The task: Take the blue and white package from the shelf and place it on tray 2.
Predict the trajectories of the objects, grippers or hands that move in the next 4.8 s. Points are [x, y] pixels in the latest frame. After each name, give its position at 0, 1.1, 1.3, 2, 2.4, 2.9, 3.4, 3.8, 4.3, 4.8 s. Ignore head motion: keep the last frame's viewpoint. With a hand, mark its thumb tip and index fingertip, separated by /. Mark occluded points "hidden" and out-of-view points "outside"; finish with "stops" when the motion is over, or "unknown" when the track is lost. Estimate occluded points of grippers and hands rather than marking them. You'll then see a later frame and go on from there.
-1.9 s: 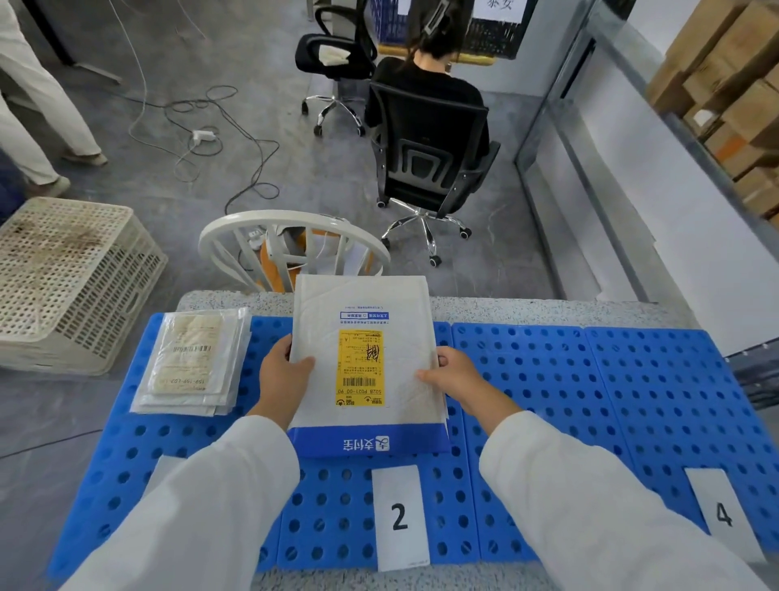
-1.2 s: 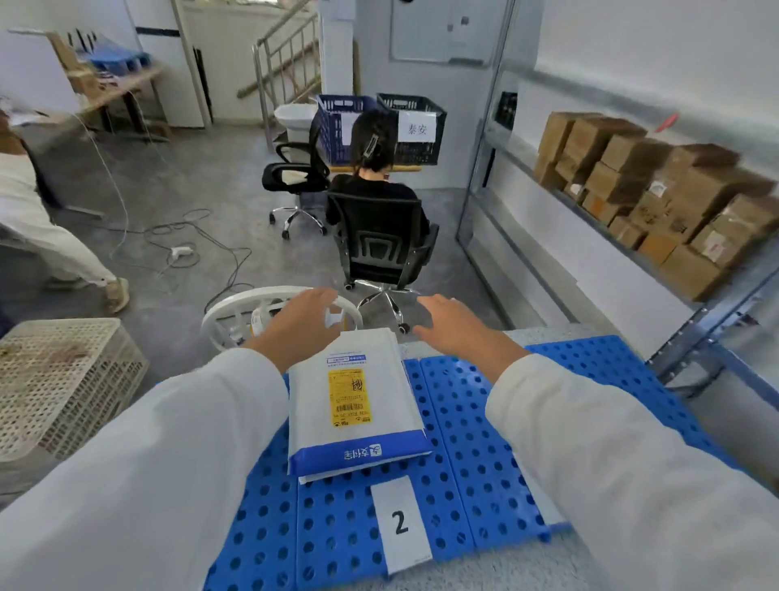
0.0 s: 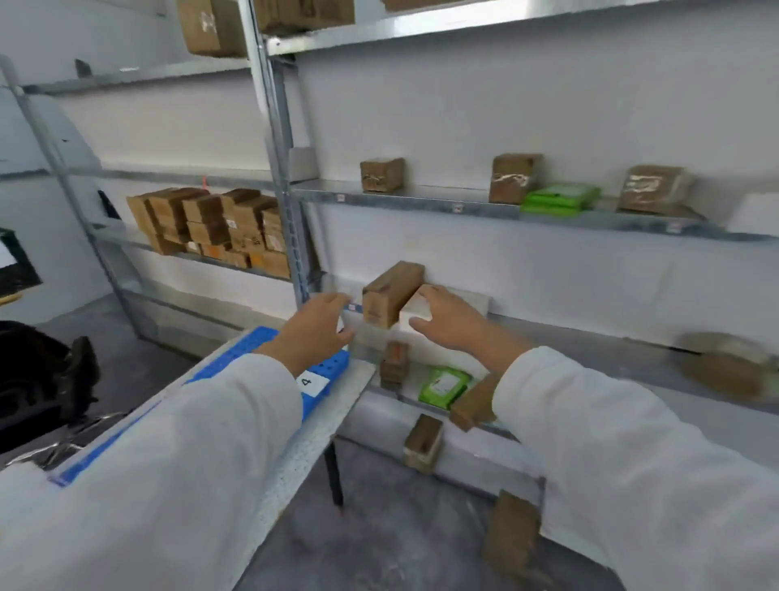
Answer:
blue and white mailer with white label: hidden [721, 550] [721, 550] [721, 550] [721, 550] [721, 550] [721, 550] [735, 543] [747, 579] outside
left hand: [355, 327]/[351, 300] [740, 460]/[732, 433] outside outside outside [772, 568]/[757, 564] [703, 534]/[681, 513] [706, 538]/[700, 534] [707, 542]/[708, 550] [742, 577]/[737, 574]
right hand: [409, 319]/[421, 295] outside outside outside outside outside outside [766, 559]/[775, 553] outside outside

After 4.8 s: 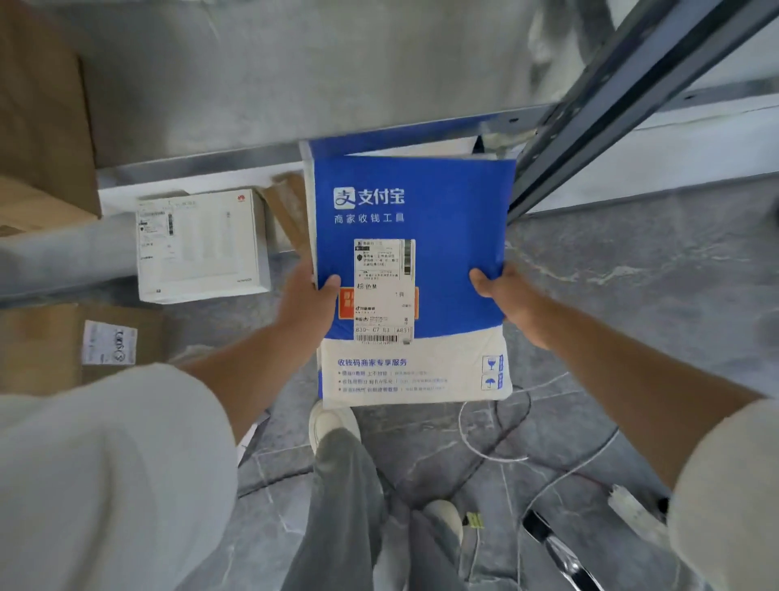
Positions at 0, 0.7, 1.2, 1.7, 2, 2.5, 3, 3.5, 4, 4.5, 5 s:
blue and white mailer with white label: [411, 278] [553, 343] hidden hidden hidden hidden hidden hidden hidden hidden hidden
left hand: [335, 273]/[336, 264] [394, 504]/[380, 451] unknown
right hand: [468, 271]/[473, 271] outside unknown

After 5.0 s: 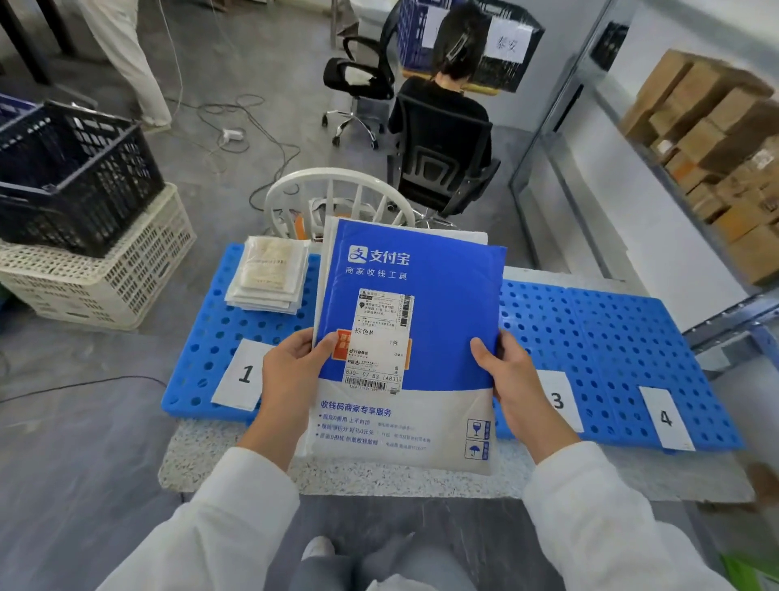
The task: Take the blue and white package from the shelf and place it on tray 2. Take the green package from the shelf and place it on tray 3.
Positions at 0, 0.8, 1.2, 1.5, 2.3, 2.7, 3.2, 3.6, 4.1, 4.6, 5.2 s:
blue and white mailer with white label: [405, 344] [407, 259] [402, 266] [402, 268] [408, 280] stops
left hand: [337, 330]/[336, 332] [362, 243]/[362, 253] [361, 248]/[361, 258] [366, 251]/[360, 258] [381, 260]/[379, 240] [447, 224]/[445, 205] [667, 201]/[667, 162] outside outside unknown
right hand: [471, 338]/[472, 327] [455, 248]/[454, 249] [444, 252]/[444, 257] [433, 260]/[438, 257] [441, 274]/[449, 259] [481, 254]/[486, 236] [703, 231]/[725, 206] outside outside unknown

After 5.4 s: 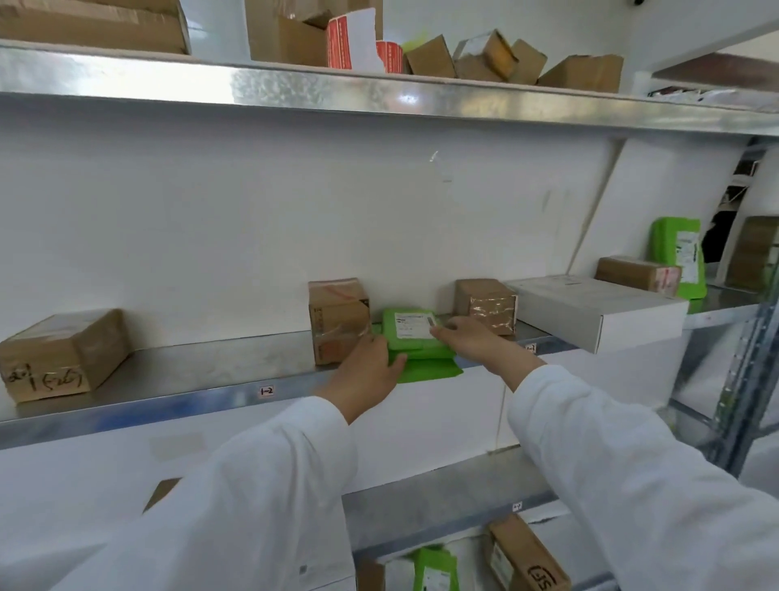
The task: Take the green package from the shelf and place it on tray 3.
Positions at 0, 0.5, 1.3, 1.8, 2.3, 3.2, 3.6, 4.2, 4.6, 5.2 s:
green package with white label: [417, 340] [422, 338] [471, 336] [426, 423] [305, 562] hidden hidden hidden hidden hidden
left hand: [403, 350]/[391, 349] [388, 340]/[391, 357] [434, 363]/[430, 345] [400, 466]/[383, 443] outside unknown
right hand: [432, 326]/[436, 335] [431, 345]/[430, 341] [470, 358]/[466, 345] [450, 447]/[441, 417] [355, 557]/[330, 532] unknown

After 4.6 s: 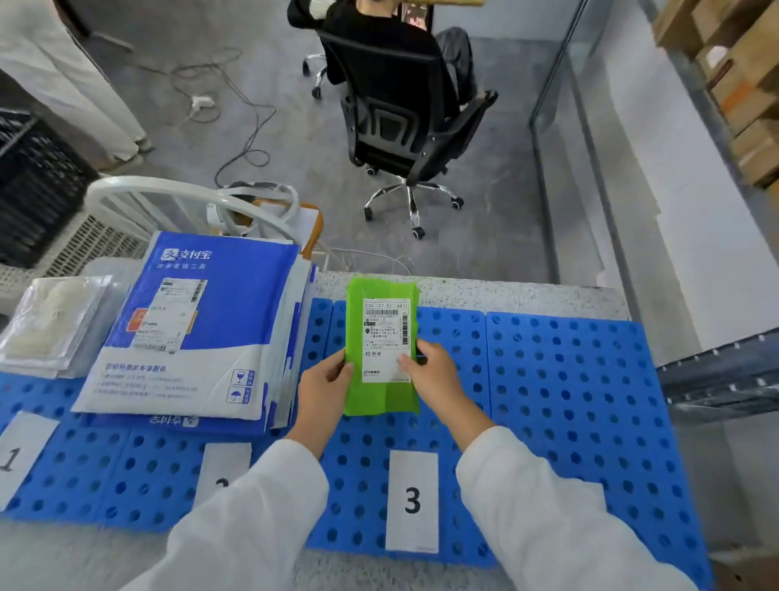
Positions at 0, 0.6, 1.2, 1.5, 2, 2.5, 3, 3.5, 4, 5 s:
green package with white label: [381, 346] [379, 353] [380, 381] stops
left hand: [351, 364]/[361, 345] [348, 364]/[365, 357] [382, 339]/[388, 310] [406, 337]/[424, 289] outside unknown
right hand: [400, 354]/[398, 344] [392, 369]/[407, 344] [446, 369]/[455, 344] [480, 391]/[509, 340] unknown

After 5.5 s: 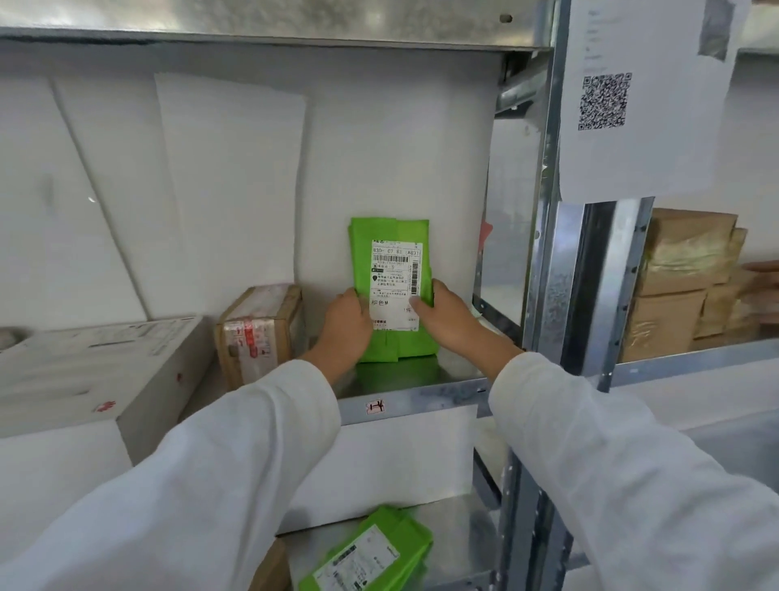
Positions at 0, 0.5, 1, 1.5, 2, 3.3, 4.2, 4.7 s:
green package with white label: [393, 289] [391, 280] [220, 284] hidden hidden hidden hidden hidden
left hand: [358, 298]/[361, 309] [353, 290]/[367, 298] [131, 320]/[165, 288] unknown
right hand: [415, 300]/[422, 288] [411, 294]/[403, 277] [268, 314]/[254, 272] unknown

